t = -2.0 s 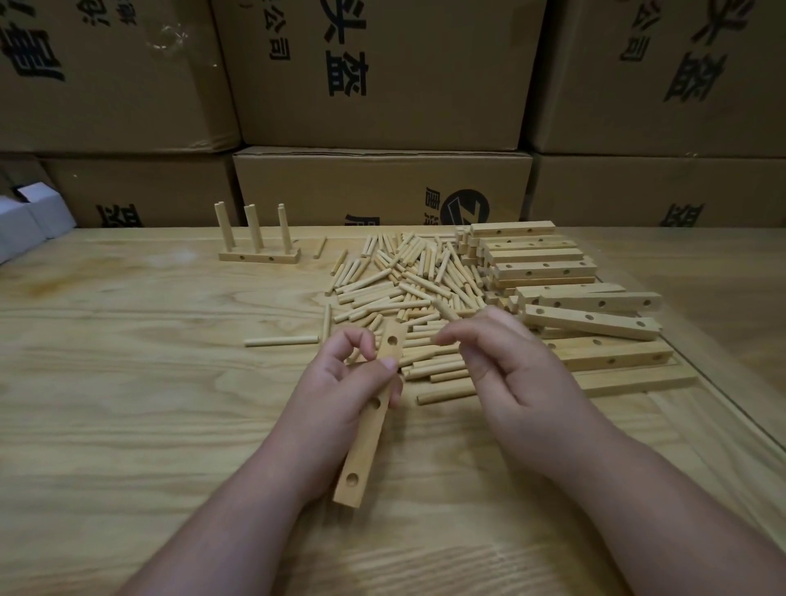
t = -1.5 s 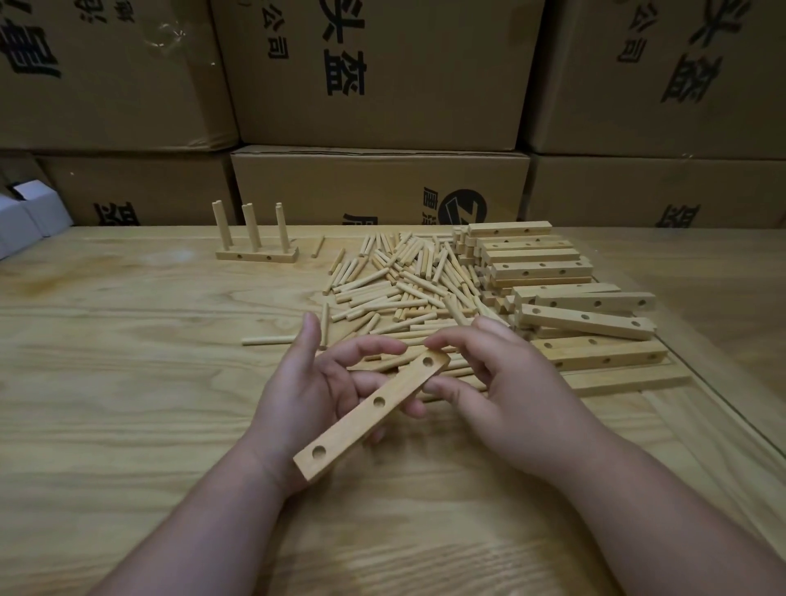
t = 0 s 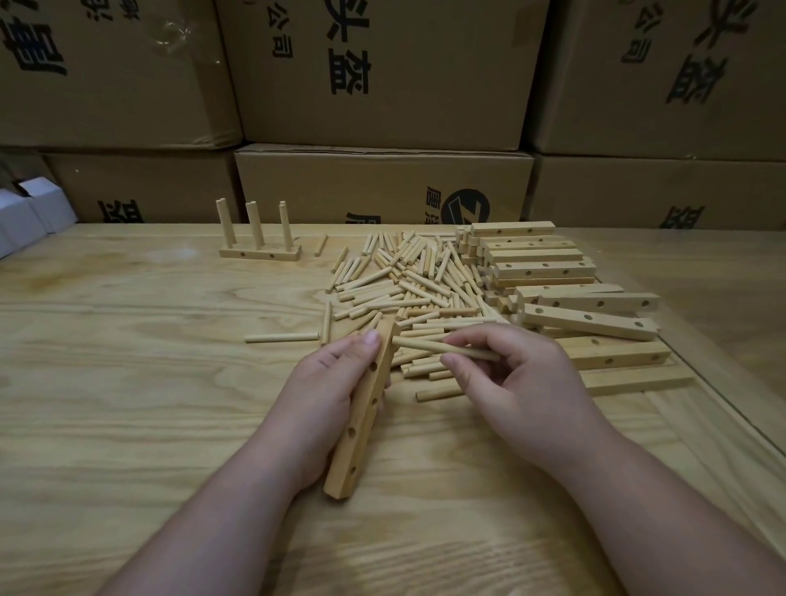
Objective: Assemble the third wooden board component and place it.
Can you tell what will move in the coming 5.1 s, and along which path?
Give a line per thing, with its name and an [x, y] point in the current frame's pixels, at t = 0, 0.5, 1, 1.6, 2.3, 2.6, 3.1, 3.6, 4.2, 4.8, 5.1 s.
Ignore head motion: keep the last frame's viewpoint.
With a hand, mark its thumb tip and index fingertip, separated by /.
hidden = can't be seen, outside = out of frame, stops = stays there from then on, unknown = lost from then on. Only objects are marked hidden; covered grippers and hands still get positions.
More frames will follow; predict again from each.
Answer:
wooden bar with holes: [362, 409] [371, 419] [373, 397] [365, 387] [317, 366] [317, 364] [328, 368] [367, 370] [382, 372] [387, 376] [392, 382]
thin wooden dowel: [445, 349] [447, 355] [435, 399] outside outside outside hidden hidden hidden hidden hidden
thin wooden dowel: hidden hidden hidden hidden hidden hidden hidden [444, 373] [433, 314] [449, 320] [450, 321]
left hand: [377, 329]/[395, 353] [395, 342]/[401, 352] [376, 339]/[396, 329] [356, 328]/[384, 321] [294, 314]/[323, 303] [293, 312]/[322, 301] [311, 323]/[338, 298] [368, 319]/[398, 308] [392, 323]/[415, 323] [401, 327]/[412, 341] [405, 330]/[419, 338]
right hand: [445, 362]/[441, 347] [442, 361]/[438, 350] [478, 326]/[462, 327] [359, 572]/[390, 449] outside/[324, 572] outside/[315, 579] [457, 384]/[467, 383] [458, 368]/[455, 362] [451, 325]/[449, 347] [461, 323]/[459, 344] [464, 326]/[463, 354]

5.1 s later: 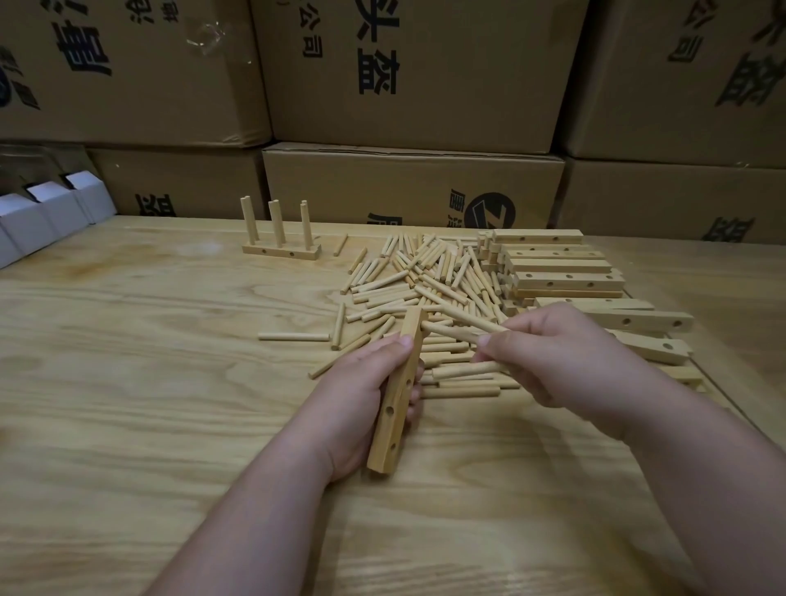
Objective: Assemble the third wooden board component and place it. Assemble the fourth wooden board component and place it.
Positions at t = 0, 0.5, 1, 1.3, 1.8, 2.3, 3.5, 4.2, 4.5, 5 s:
wooden bar with holes: [397, 391] [401, 398] [378, 378] [374, 369] [379, 373] [355, 363] [334, 340] [268, 255] [272, 263] [269, 254]
thin wooden dowel: [458, 333] [469, 344] [425, 298] [415, 291] [432, 305] [371, 281] [311, 263] [222, 220] [232, 234] [236, 225]
thin wooden dowel: hidden [481, 370] [452, 314] [411, 361] [419, 362] [384, 327] [358, 296] [263, 223] [267, 236] [269, 228]
thin wooden dowel: [476, 322] [478, 328] [483, 293] [440, 340] [439, 339] [438, 292] [408, 333] [306, 225] [302, 238] [302, 231]
left hand: [412, 339]/[427, 348] [424, 345]/[438, 365] [382, 324]/[413, 325] [370, 313]/[406, 315] [379, 318]/[402, 330] [338, 314]/[371, 306] [292, 316]/[316, 290] [281, 305]/[333, 288] [284, 296]/[344, 278] unknown
right hand: [473, 339]/[470, 368] [481, 352]/[499, 385] [478, 312]/[464, 305] [436, 350]/[435, 359] [435, 352]/[439, 366] [456, 312]/[429, 291] [388, 388]/[395, 379] [311, 258]/[314, 263] [310, 261]/[311, 267] [305, 252]/[309, 259]

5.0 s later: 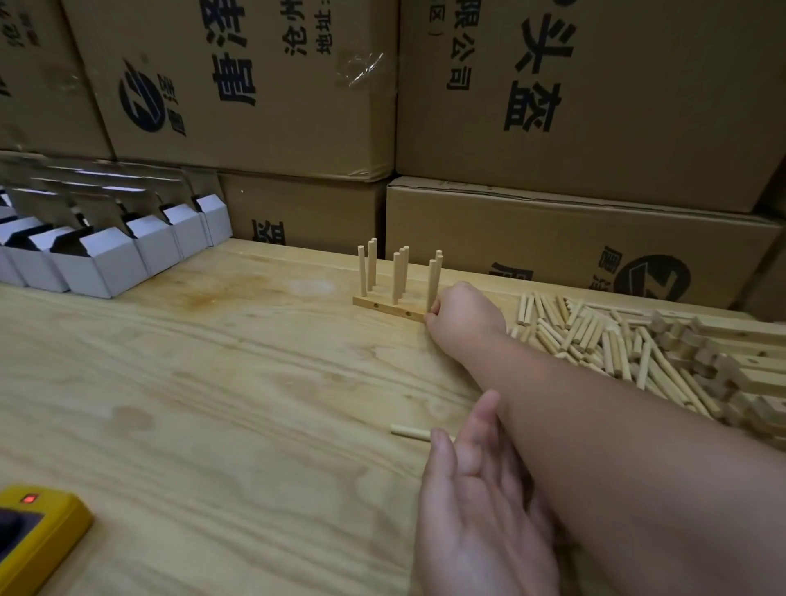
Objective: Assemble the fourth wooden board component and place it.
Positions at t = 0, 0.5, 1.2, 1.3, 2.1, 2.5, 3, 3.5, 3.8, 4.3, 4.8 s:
wooden bar with holes: outside outside outside outside [636, 474] [550, 469] [524, 491] [553, 519] [588, 505] [534, 486] [553, 554]
thin wooden dowel: hidden hidden hidden hidden hidden hidden outside [752, 540] [774, 530] [784, 524] [763, 547]
right hand: [432, 309]/[435, 317] [529, 323]/[534, 345] outside outside outside/[762, 589] outside/[704, 591] outside/[672, 553] outside/[755, 530] outside/[781, 525] outside outside/[766, 536]

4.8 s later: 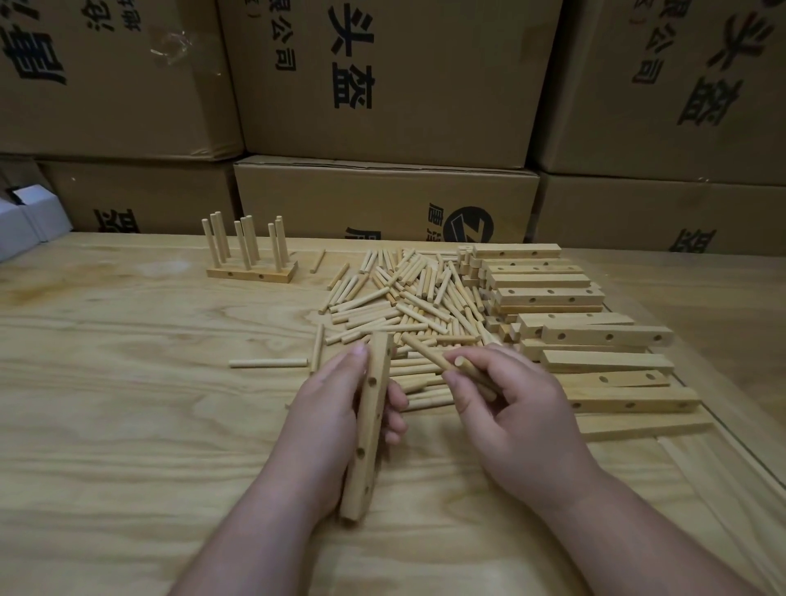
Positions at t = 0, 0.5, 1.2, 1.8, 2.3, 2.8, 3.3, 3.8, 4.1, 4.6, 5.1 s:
wooden bar with holes: [366, 426] [366, 478] [367, 442] [372, 426] [372, 441] [367, 447] [371, 455] [391, 389] [361, 371] [375, 377] [382, 387]
thin wooden dowel: [437, 360] [441, 372] [446, 387] [449, 372] [456, 371] [445, 378] [448, 382] [456, 327] [403, 290] [428, 300] [445, 315]
thin wooden dowel: [478, 379] [474, 380] [474, 385] [492, 366] [488, 351] [473, 359] [477, 361] [525, 308] [454, 315] [433, 370] [438, 380]
left hand: [361, 345]/[398, 352] [385, 375]/[399, 349] [387, 358]/[392, 348] [395, 372]/[403, 336] [398, 357]/[410, 367] [394, 360]/[409, 382] [397, 366]/[415, 392] [387, 354]/[420, 371] [346, 337]/[386, 354] [363, 339]/[398, 362] [376, 349]/[404, 364]
right hand: [451, 374]/[443, 355] [442, 381]/[435, 364] [441, 396]/[436, 383] [454, 368]/[452, 374] [433, 369]/[445, 367] [423, 372]/[445, 383] [426, 374]/[452, 387] [499, 301]/[484, 323] [467, 322]/[436, 327] [429, 372]/[425, 368] [418, 383]/[412, 367]

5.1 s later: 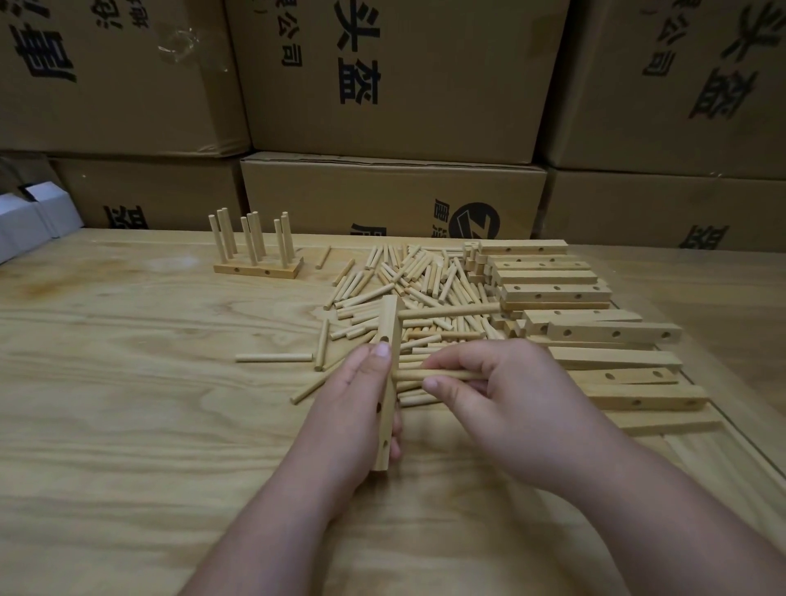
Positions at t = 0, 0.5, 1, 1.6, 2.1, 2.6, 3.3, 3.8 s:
wooden bar with holes: [386, 382] [381, 381] [381, 397] [378, 395] [342, 378] [352, 376] stops
thin wooden dowel: [450, 311] [450, 314] [430, 316] [429, 313] [353, 284] [363, 283] [373, 286] [387, 290]
thin wooden dowel: [442, 375] [443, 377] [434, 384] [432, 379] [377, 330] [389, 332] [395, 340] [405, 353]
thin wooden dowel: hidden hidden hidden hidden [428, 398] [416, 398] [428, 413] [418, 428]
left hand: [380, 344]/[408, 360] [391, 337]/[405, 373] [366, 336]/[402, 386] [359, 332]/[399, 383] [313, 326]/[359, 352] [315, 324]/[365, 349] [314, 322]/[370, 351] [317, 326]/[373, 356]
right hand: [422, 378]/[416, 362] [419, 383]/[410, 366] [416, 387]/[408, 377] [410, 385]/[418, 359] [441, 398]/[425, 387] [422, 401]/[415, 398] [406, 418]/[403, 415] [377, 440]/[389, 425]

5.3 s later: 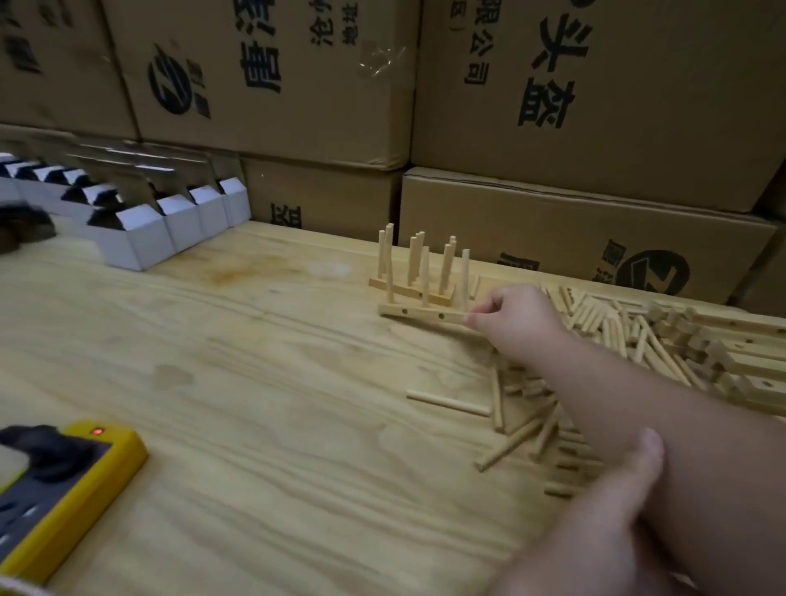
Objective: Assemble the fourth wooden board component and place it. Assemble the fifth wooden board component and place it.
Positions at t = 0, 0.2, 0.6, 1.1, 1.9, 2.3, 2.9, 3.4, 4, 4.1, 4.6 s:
wooden bar with holes: outside outside outside outside outside outside outside [700, 496] [629, 514] [643, 520] [645, 454]
small bunch of wooden dowels: hidden hidden hidden hidden [677, 524] [677, 524] [677, 524] [677, 524] [671, 508] [668, 508] [665, 504]

